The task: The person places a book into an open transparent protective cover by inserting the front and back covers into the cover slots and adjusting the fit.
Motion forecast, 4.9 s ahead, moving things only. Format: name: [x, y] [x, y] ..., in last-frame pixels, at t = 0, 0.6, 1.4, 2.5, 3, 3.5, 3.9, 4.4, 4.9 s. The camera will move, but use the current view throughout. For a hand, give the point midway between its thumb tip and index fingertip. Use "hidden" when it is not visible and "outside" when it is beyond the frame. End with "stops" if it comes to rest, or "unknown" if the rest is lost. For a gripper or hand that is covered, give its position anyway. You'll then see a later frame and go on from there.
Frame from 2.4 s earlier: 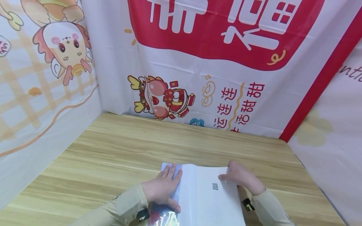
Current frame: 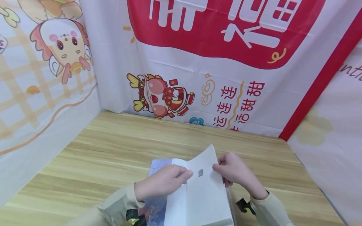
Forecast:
paperback book: [192, 193] [186, 193] [182, 191] [180, 189] stops
left hand: [190, 176] [188, 161] [176, 163] [175, 155] [174, 156] [172, 159] [163, 163] [151, 166] [145, 170]
right hand: [213, 170] [195, 164] [186, 162] [190, 153] [180, 162] [175, 166] [182, 170] [204, 168] [210, 163]

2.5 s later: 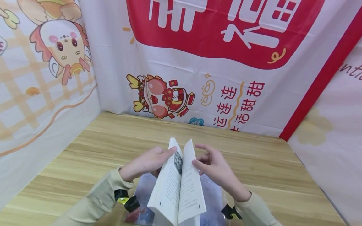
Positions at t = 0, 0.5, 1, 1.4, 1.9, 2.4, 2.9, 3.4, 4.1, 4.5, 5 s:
paperback book: [180, 190] [178, 190] [179, 190] [178, 189] [178, 191] [179, 191] [178, 191] [177, 190] [177, 190] [174, 189] [172, 190]
left hand: [175, 156] [174, 156] [172, 160] [164, 163] [151, 166] [146, 171] [144, 172] [148, 166] [176, 158] [183, 160] [184, 167]
right hand: [190, 154] [181, 162] [175, 167] [182, 170] [205, 169] [210, 164] [211, 160] [209, 161] [203, 160] [200, 162] [197, 165]

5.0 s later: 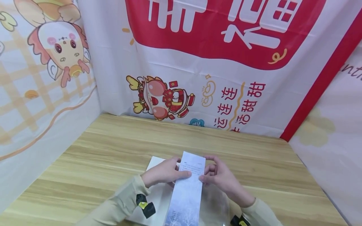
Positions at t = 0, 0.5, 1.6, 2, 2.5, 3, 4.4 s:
transparent plastic book cover: [215, 205] [215, 205] [215, 205] [214, 213] [216, 211] [217, 212] [219, 215]
right hand: [198, 167] [198, 168] [200, 183] [201, 193] stops

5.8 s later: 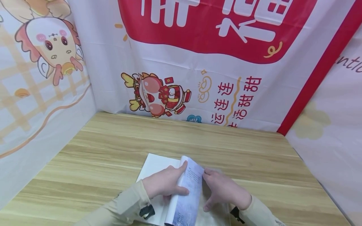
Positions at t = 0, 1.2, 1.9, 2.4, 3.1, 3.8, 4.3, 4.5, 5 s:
left hand: [185, 176] [181, 175] [185, 174] [184, 167] [179, 180] [179, 181] [183, 186] [183, 180] [184, 179]
right hand: [201, 190] [200, 191] [199, 190] [199, 190] [199, 189] [199, 190] [202, 194] [205, 198] [204, 193]

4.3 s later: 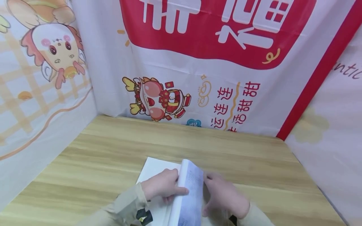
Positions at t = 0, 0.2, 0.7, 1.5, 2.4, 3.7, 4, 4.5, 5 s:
left hand: [182, 190] [182, 184] [183, 182] [184, 183] [184, 183] [186, 183] [186, 185] stops

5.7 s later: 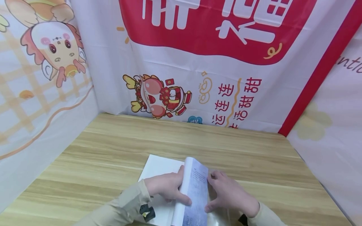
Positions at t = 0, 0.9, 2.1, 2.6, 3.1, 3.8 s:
left hand: [186, 184] [186, 179] [183, 188] stops

